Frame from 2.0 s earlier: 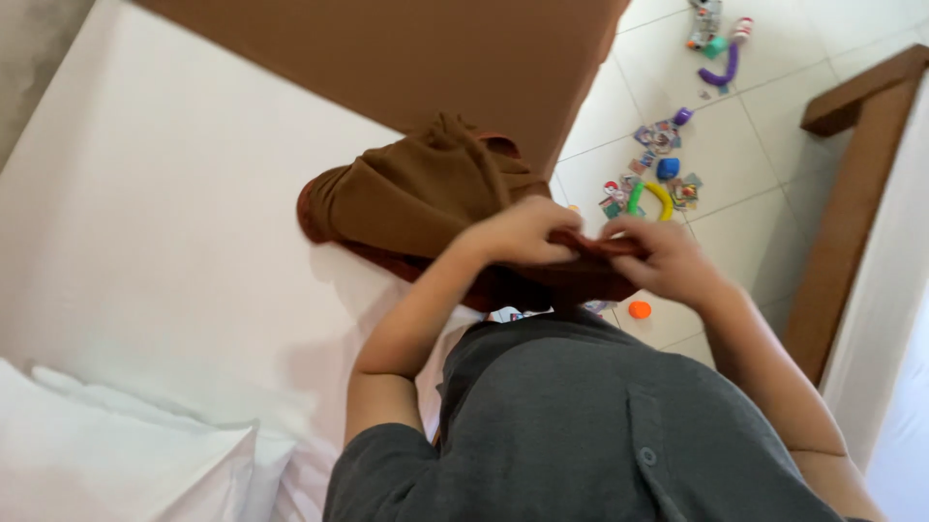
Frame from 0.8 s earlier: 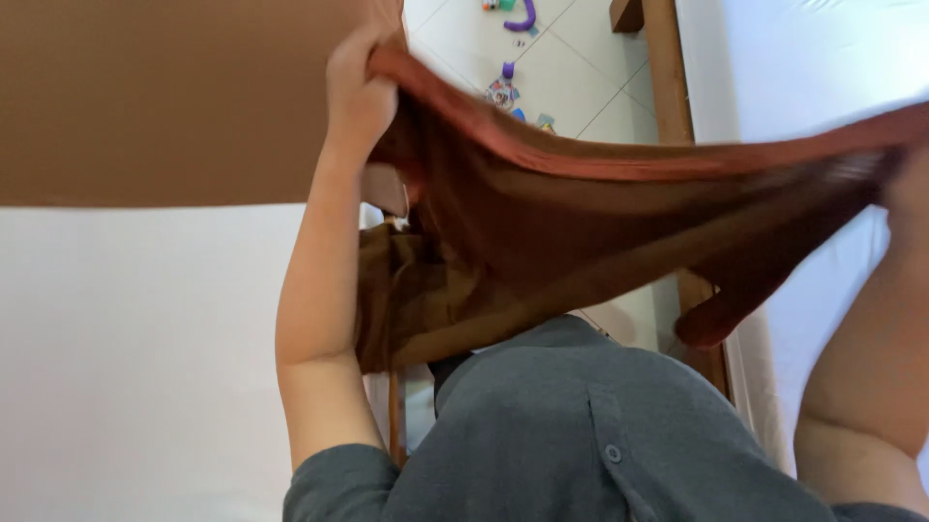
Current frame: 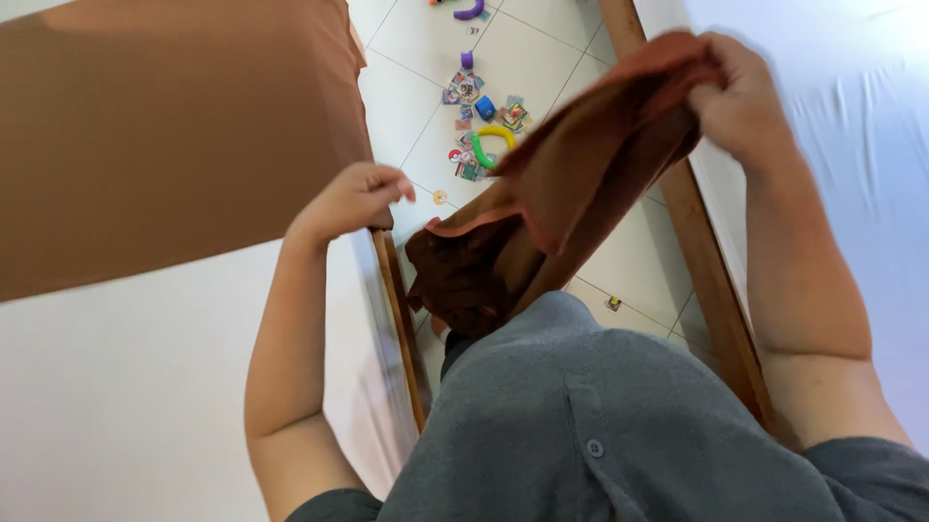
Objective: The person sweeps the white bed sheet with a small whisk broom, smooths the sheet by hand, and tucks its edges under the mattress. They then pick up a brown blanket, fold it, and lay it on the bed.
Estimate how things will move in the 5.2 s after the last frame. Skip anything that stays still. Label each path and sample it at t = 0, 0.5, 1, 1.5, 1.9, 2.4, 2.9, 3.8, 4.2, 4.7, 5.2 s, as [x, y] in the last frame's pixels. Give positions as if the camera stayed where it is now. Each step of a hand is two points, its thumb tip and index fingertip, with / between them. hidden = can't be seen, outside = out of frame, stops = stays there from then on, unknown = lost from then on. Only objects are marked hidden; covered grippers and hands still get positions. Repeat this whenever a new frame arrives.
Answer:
brown blanket with reddish trim: [566, 196] [548, 213] [493, 238] [530, 231] [611, 202] [524, 233] [561, 229] [534, 244] [561, 227] [556, 213] [502, 253]
left hand: [405, 191]/[407, 204] [511, 225]/[515, 214] [530, 161]/[518, 162] [526, 199]/[517, 194] [467, 187]/[476, 175] [567, 177]/[564, 161] [535, 159]/[530, 161] [563, 183]/[564, 178] [502, 210]/[518, 200] [335, 232]/[357, 225] [518, 200]/[526, 194]
right hand: [686, 89]/[663, 59] [655, 148]/[641, 110] [533, 221]/[555, 151] [619, 149]/[626, 115] [858, 75]/[852, 55] [644, 163]/[639, 149] [655, 157]/[694, 114] [573, 198]/[580, 138] [713, 128]/[724, 121] [870, 51]/[884, 43] [521, 212]/[515, 187]

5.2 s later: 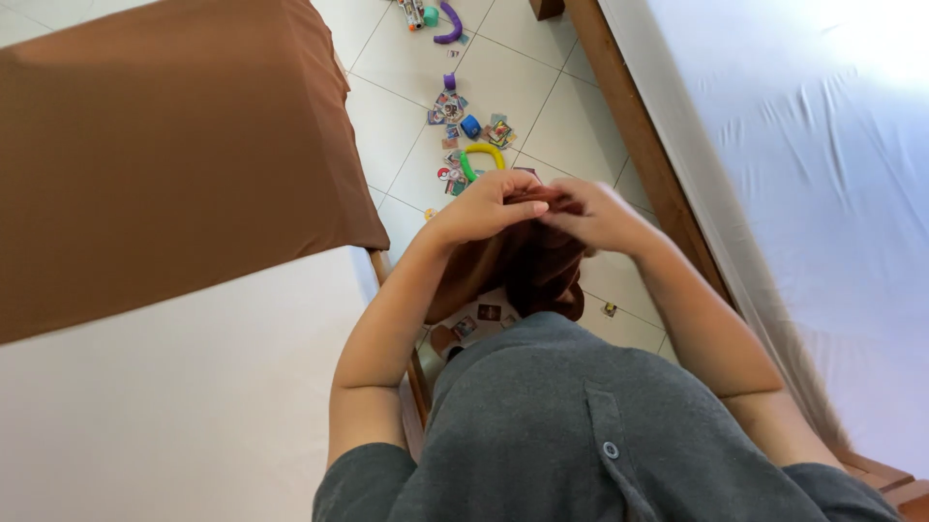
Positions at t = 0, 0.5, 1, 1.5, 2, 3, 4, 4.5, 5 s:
brown blanket with reddish trim: [525, 261] [562, 225] [539, 200] [539, 242] [546, 257] [561, 221] [606, 171] [593, 189] [589, 236]
left hand: [541, 208]/[546, 202] [445, 231]/[463, 229] [391, 189]/[399, 186] [533, 159]/[546, 159] [546, 183]/[556, 171] [527, 145]/[525, 148] [537, 212]/[529, 206] [465, 181]/[458, 181] [556, 189]/[548, 195]
right hand: [541, 221]/[532, 196] [716, 117]/[717, 117] [698, 96]/[713, 84] [555, 163]/[561, 154] [554, 179]/[560, 167] [558, 156]/[566, 151] [759, 23]/[747, 23] [871, 90]/[860, 93] [789, 187]/[790, 185]

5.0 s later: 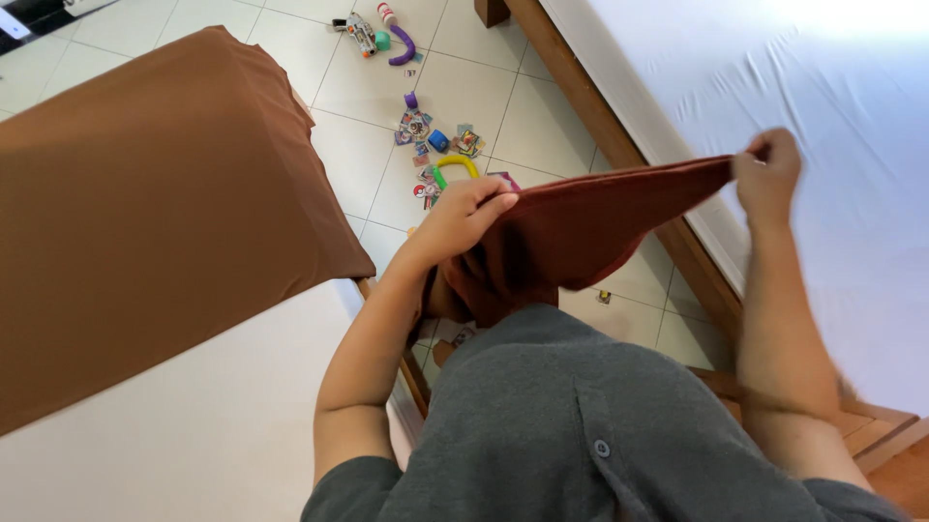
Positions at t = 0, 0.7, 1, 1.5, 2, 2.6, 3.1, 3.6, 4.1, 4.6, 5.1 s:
brown blanket with reddish trim: [559, 235] [530, 248] [534, 207] [553, 180] [561, 186] [586, 187] [597, 206] [596, 231] [608, 234] [603, 236] [544, 228]
left hand: [512, 198]/[507, 204] [499, 199]/[494, 183] [498, 221]/[493, 204] [525, 230]/[512, 219] [518, 238]/[506, 237] [493, 236]/[484, 227] [503, 227]/[508, 213] [508, 245]/[511, 225] [476, 244]/[465, 235] [422, 278]/[403, 268] [361, 194]/[360, 187]
right hand: [745, 156]/[745, 153] [534, 173]/[534, 165] [539, 102]/[551, 94] [568, 72]/[575, 72] [603, 60]/[605, 57] [714, 28]/[716, 21] [675, 107]/[705, 115] [679, 159]/[705, 158] [766, 152]/[783, 158] [816, 144]/[820, 148] [717, 178]/[718, 177]

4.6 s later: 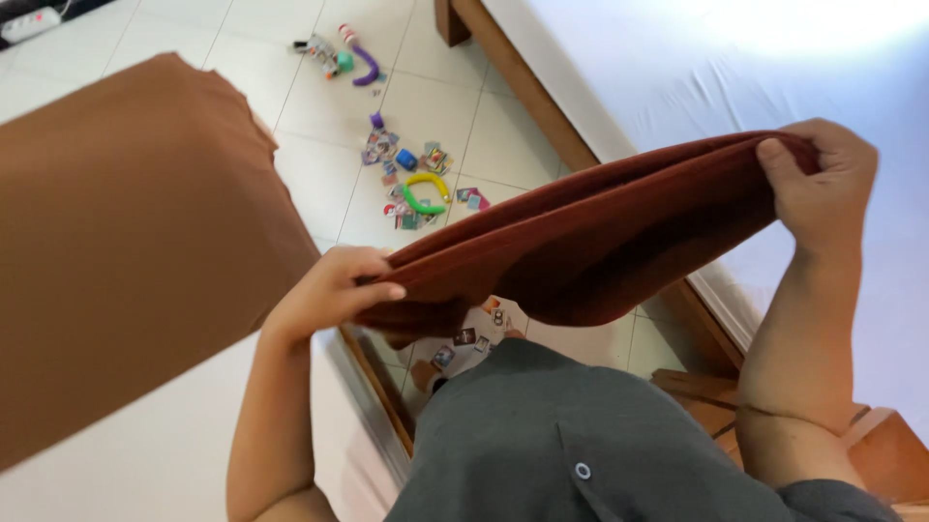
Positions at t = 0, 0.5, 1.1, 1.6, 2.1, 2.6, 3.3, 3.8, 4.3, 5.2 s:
brown blanket with reddish trim: [581, 246] [522, 241] [532, 248] [498, 268] [527, 221] [537, 200] [570, 226] [545, 250] [561, 254] [573, 235]
left hand: [402, 299]/[382, 290] [334, 217]/[333, 209] [377, 220]/[369, 219] [520, 201]/[514, 192] [472, 240]/[464, 230] [482, 264]/[464, 239] [455, 269]/[454, 256] [424, 280]/[419, 272] [488, 250]/[494, 238] [489, 269]/[499, 257]
right hand: [773, 150]/[777, 153] [684, 185]/[685, 184] [679, 149]/[695, 150] [513, 217]/[497, 191] [543, 135]/[550, 131] [586, 105]/[593, 105] [639, 179]/[656, 175] [642, 183]/[658, 179] [619, 197]/[630, 192] [626, 171]/[646, 169]

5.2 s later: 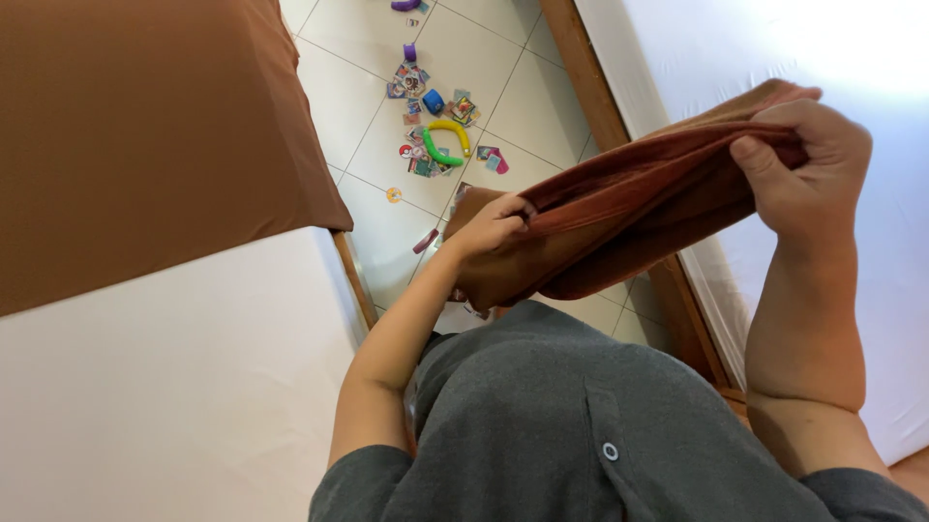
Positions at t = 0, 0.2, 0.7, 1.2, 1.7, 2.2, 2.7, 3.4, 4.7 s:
brown blanket with reddish trim: [631, 203] [641, 203] [675, 178] [591, 181] [585, 215] [611, 242] [787, 180] outside outside
left hand: [522, 225]/[534, 216] [527, 251]/[523, 234] [502, 238]/[497, 230] [370, 131]/[372, 126] [352, 140]/[351, 116] [394, 184]/[389, 167] [511, 77]/[508, 55] outside outside
right hand: [733, 139]/[748, 143] [761, 120]/[769, 124] unknown

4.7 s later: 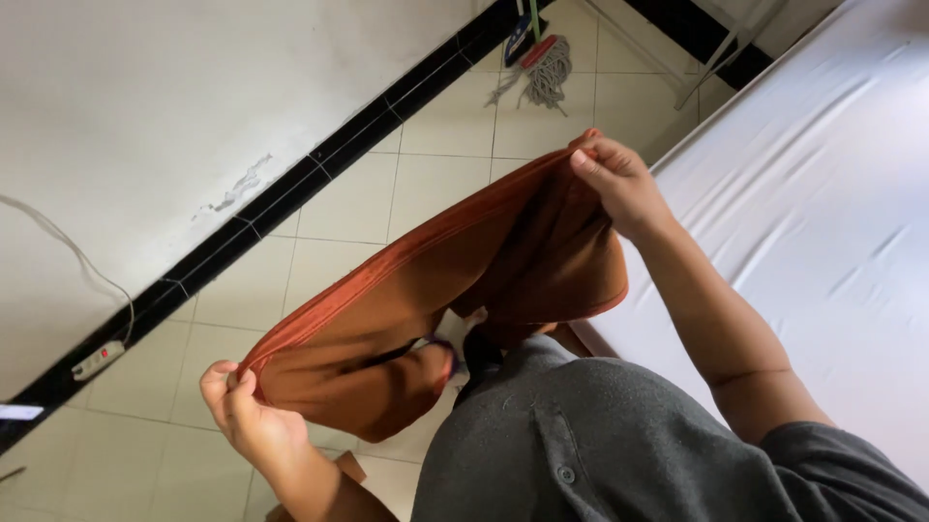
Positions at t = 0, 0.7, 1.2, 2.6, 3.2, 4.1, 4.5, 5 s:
brown blanket with reddish trim: [457, 276] [513, 46] outside outside outside outside outside outside
left hand: [246, 380]/[232, 369] [326, 108]/[327, 98] outside outside outside outside outside outside
right hand: [576, 157]/[571, 167] outside outside outside outside outside outside outside

